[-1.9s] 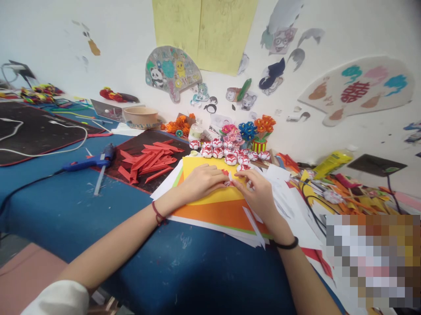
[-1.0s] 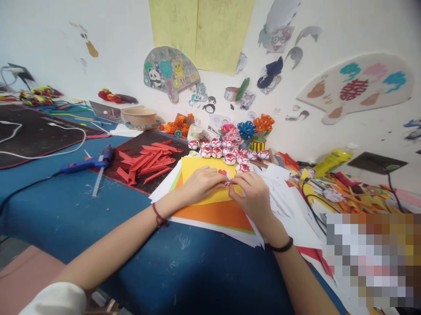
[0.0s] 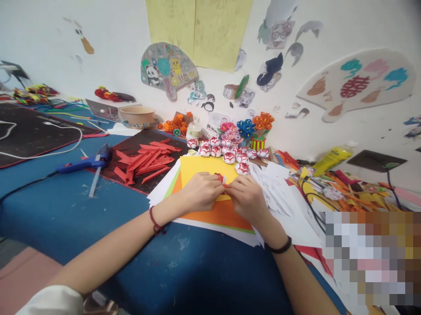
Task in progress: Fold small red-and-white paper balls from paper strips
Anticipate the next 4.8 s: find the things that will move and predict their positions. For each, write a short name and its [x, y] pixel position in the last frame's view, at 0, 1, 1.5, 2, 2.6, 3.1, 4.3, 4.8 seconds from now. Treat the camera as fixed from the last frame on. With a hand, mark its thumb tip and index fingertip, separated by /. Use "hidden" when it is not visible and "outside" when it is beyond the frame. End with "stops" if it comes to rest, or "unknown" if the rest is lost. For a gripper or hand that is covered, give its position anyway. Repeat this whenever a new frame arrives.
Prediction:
red-and-white folded paper piece: [222, 180] [220, 179] [224, 180] [222, 181] [222, 181] [222, 181] [225, 172] [225, 173]
left hand: [223, 194]/[218, 194] [217, 174]/[214, 179] [224, 180]/[218, 182] [217, 177]/[214, 182] [213, 175]/[213, 179] [215, 174]/[214, 176] [225, 177]/[222, 176] [226, 179]/[223, 179]
right hand: [230, 189]/[225, 196] [221, 186]/[228, 192] [224, 186]/[226, 195] [225, 189]/[228, 201] [226, 191]/[230, 200] [225, 191]/[231, 200] [228, 181]/[227, 190] [227, 182]/[225, 188]

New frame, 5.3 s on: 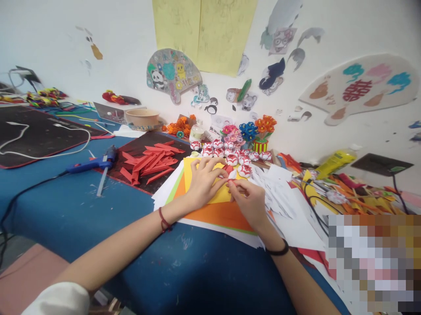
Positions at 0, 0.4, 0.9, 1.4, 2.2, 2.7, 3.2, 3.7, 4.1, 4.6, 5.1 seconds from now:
red-and-white folded paper piece: [230, 173] [229, 173] [231, 173] [229, 174] [229, 175] [228, 174] [227, 175] [225, 181] [225, 182] [225, 179] [226, 183]
left hand: [228, 178]/[226, 178] [229, 178]/[228, 178] [226, 176]/[227, 177] [222, 174]/[222, 176] [220, 175]/[223, 178] [219, 176]/[222, 178] [229, 175]/[223, 176] [221, 174]/[219, 176] [221, 173]/[218, 175] [224, 169]/[219, 175] [228, 174]/[222, 179]
right hand: [230, 183]/[228, 190] [230, 183]/[228, 188] [231, 182]/[228, 188] [229, 184]/[227, 190] [229, 185]/[226, 193] [230, 184]/[226, 188] [228, 188]/[224, 189] [230, 190]/[228, 196] [229, 190]/[229, 197] [227, 184]/[235, 170] [226, 189]/[227, 177]

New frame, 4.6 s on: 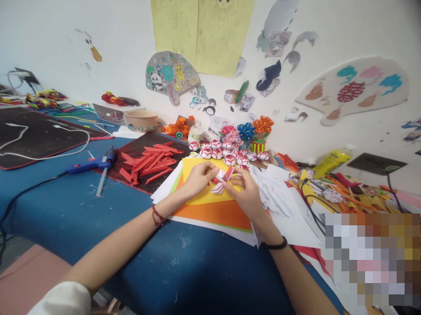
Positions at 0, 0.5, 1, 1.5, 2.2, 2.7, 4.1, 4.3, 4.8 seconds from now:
red-and-white folded paper piece: [222, 179] [223, 182] [223, 181] [224, 179] [228, 176] [230, 174] [227, 175] stops
left hand: [221, 169]/[217, 174] [225, 173]/[220, 178] [223, 172]/[219, 177] [220, 172]/[218, 177] [222, 175]/[223, 173] [230, 182]/[229, 177] [223, 180]/[219, 183] stops
right hand: [224, 183]/[232, 170] [223, 188]/[224, 177] [224, 186]/[225, 175] [228, 183]/[233, 176] [235, 179]/[236, 182] [235, 175]/[236, 179] [230, 182]/[228, 181] stops

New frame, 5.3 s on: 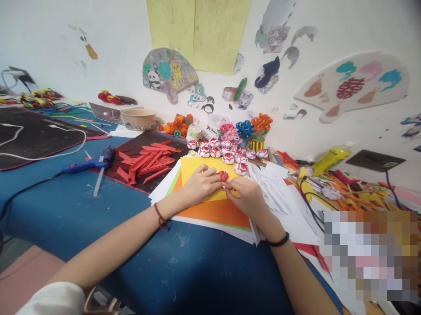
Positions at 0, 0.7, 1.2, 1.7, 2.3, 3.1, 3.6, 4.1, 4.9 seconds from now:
left hand: [222, 186]/[220, 186] [224, 182]/[221, 183] [223, 180]/[221, 182] [224, 181]/[222, 183] [225, 183]/[222, 184] [225, 179]/[218, 182] [228, 182]/[224, 185] [224, 179]/[219, 182] [219, 171]/[218, 174]
right hand: [228, 186]/[228, 191] [226, 186]/[226, 186] [227, 186]/[223, 186] [228, 185]/[224, 187] [229, 186]/[227, 190] [229, 180]/[229, 180] [231, 179]/[232, 183] [225, 183]/[229, 183] [226, 187]/[223, 188]

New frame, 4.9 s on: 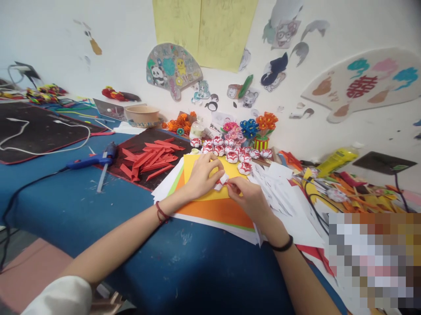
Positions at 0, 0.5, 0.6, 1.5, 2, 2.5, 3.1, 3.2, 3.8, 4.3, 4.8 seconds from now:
red-and-white folded paper piece: [222, 180] [223, 181] [222, 181] [224, 182] [231, 173] [232, 175] [233, 172] [232, 172] [231, 175] stops
left hand: [223, 170]/[222, 173] [226, 171]/[225, 176] [225, 171]/[225, 176] [225, 172]/[223, 177] [224, 171]/[225, 171] [230, 181]/[228, 178] [226, 174]/[226, 174] [226, 174]/[225, 175] [228, 176]/[224, 178] [227, 176]/[228, 178] [230, 178]/[229, 178]
right hand: [230, 186]/[227, 187] [228, 184]/[227, 185] [228, 184]/[227, 187] [229, 186]/[229, 191] [236, 177]/[235, 179] [234, 179]/[233, 182] [235, 179]/[234, 181] [235, 177]/[233, 180] [233, 178]/[234, 179] [237, 179]/[233, 179] [237, 178]/[234, 181]

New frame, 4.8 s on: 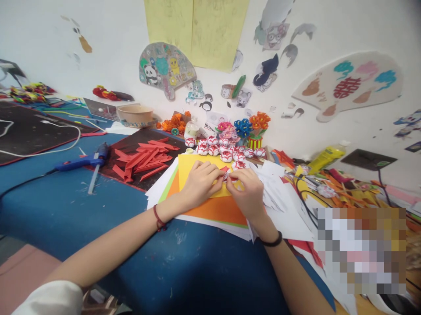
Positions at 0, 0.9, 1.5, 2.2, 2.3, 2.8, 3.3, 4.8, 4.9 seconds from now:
left hand: [223, 177]/[223, 176] [223, 178]/[223, 178] [221, 175]/[221, 178] [221, 177]/[220, 178] [220, 178]/[220, 179] [219, 184]/[217, 186] [221, 183]/[219, 184] [221, 175]/[219, 177] [220, 173]/[218, 175]
right hand: [231, 177]/[228, 179] [230, 177]/[228, 183] [228, 178]/[225, 182] [228, 178]/[224, 177] [227, 179]/[223, 177] [225, 184]/[223, 189] [226, 182]/[224, 185] [225, 179]/[225, 184] [226, 178]/[225, 180]

